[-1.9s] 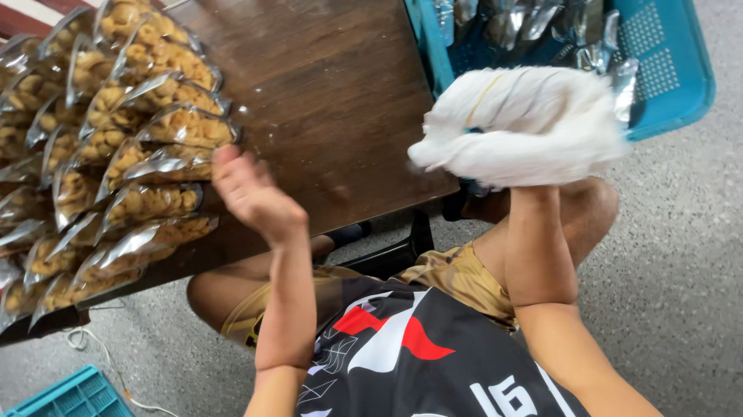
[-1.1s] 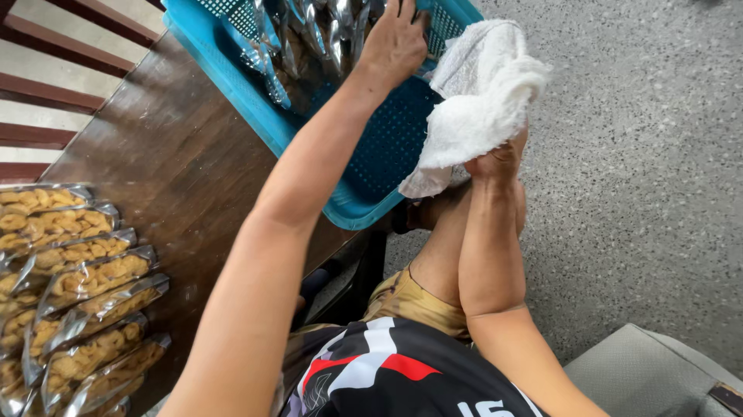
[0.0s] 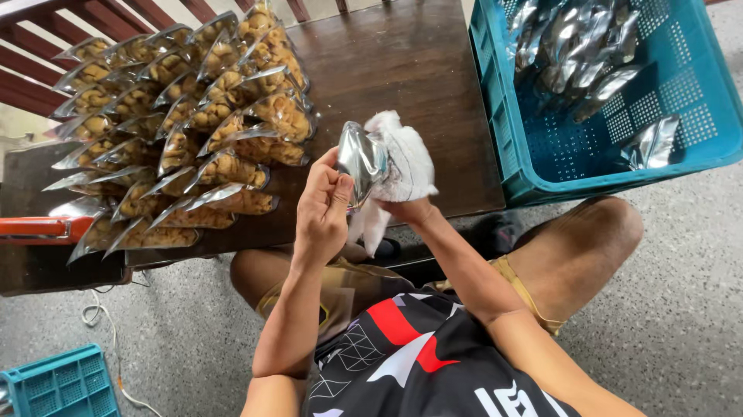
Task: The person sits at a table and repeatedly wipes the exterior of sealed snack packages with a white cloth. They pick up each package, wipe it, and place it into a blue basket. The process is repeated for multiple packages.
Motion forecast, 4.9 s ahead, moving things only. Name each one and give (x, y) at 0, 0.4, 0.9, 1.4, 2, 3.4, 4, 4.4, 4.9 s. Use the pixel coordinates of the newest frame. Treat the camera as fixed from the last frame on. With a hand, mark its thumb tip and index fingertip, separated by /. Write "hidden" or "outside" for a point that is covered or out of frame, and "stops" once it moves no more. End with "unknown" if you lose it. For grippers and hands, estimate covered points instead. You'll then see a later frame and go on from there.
white cloth: (401, 168) (413, 168) (372, 228) (390, 195) (398, 208) (391, 203) (394, 206) stops
clear and silver snack pouch: (361, 168) (363, 177) (348, 170) (354, 204) (349, 205) (358, 198) (364, 200) (360, 197) (360, 189)
left hand: (349, 178)/(349, 183) (343, 194)/(344, 199) (353, 184)/(328, 153) (368, 217)/(353, 172) (361, 219)/(350, 167) (365, 166)/(358, 166) (375, 170)/(364, 175) (379, 177)/(371, 175) (377, 181)/(371, 180)
right hand: (359, 156)/(358, 145) (372, 178)/(369, 154) (372, 212)/(364, 200) (389, 169)/(386, 168) (383, 184)/(379, 180) (392, 189)/(386, 173) (388, 186)/(387, 178) (389, 190)/(386, 182) (389, 187)/(387, 187)

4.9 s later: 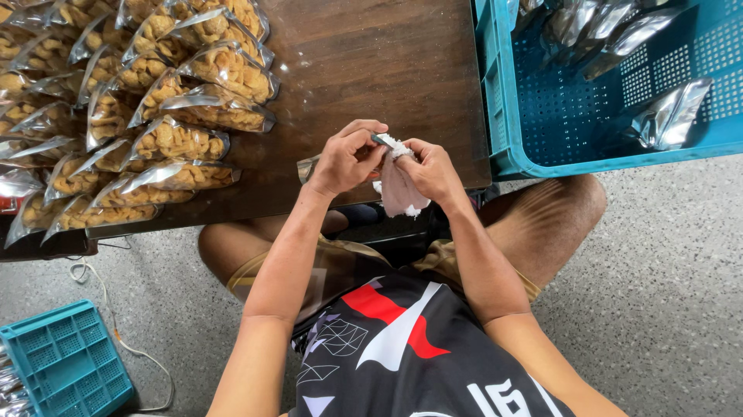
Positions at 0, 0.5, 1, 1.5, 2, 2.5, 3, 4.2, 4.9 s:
white cloth: (399, 182) (391, 191) (394, 162) (561, 138) (698, 183) (725, 188) (458, 142) (402, 160) (404, 157)
clear and silver snack pouch: (362, 156) (326, 172) (250, 159) (234, 130) stops
clear and silver snack pouch: (670, 116) (670, 116) (670, 116) (670, 116) (670, 116) (670, 110) (458, 97) (368, 154) (360, 159)
left hand: (382, 149)/(376, 147) (378, 154)/(375, 152) (219, 160)/(225, 163) (221, 159)/(223, 148) (620, 108)/(648, 99) (644, 98)/(646, 92) (446, 140)/(447, 124) (363, 179)/(352, 106) (373, 169)/(349, 148)
right hand: (395, 155)/(392, 153) (387, 153)/(391, 147) (431, 141)/(408, 123) (635, 141)/(619, 100) (720, 206)/(724, 167) (705, 196)/(730, 161) (428, 169)/(441, 126) (384, 193)/(374, 156) (389, 156)/(385, 141)

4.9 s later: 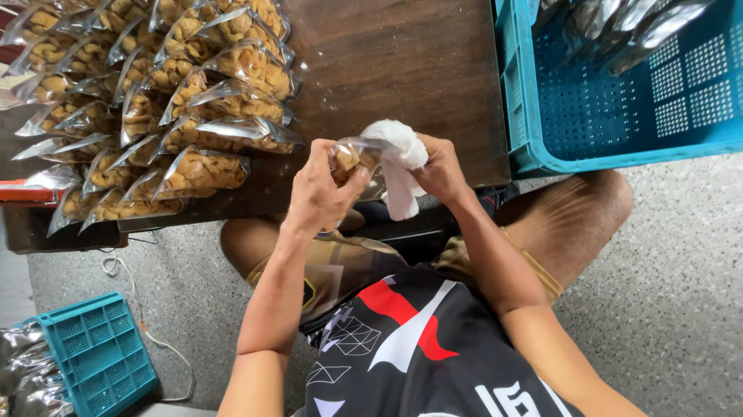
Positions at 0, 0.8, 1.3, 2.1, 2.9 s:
white cloth: (397, 160) (400, 153) (394, 156) (395, 160) (375, 169)
clear and silver snack pouch: (354, 162) (360, 143) (356, 143) (373, 149) (266, 165)
left hand: (366, 171)/(343, 151) (368, 128)/(363, 135) (359, 126)/(357, 134) (373, 149)/(370, 145) (239, 177)/(245, 174)
right hand: (383, 159)/(378, 145) (395, 150)/(396, 136) (385, 159)/(388, 142) (389, 150)/(396, 143) (393, 157)/(387, 137)

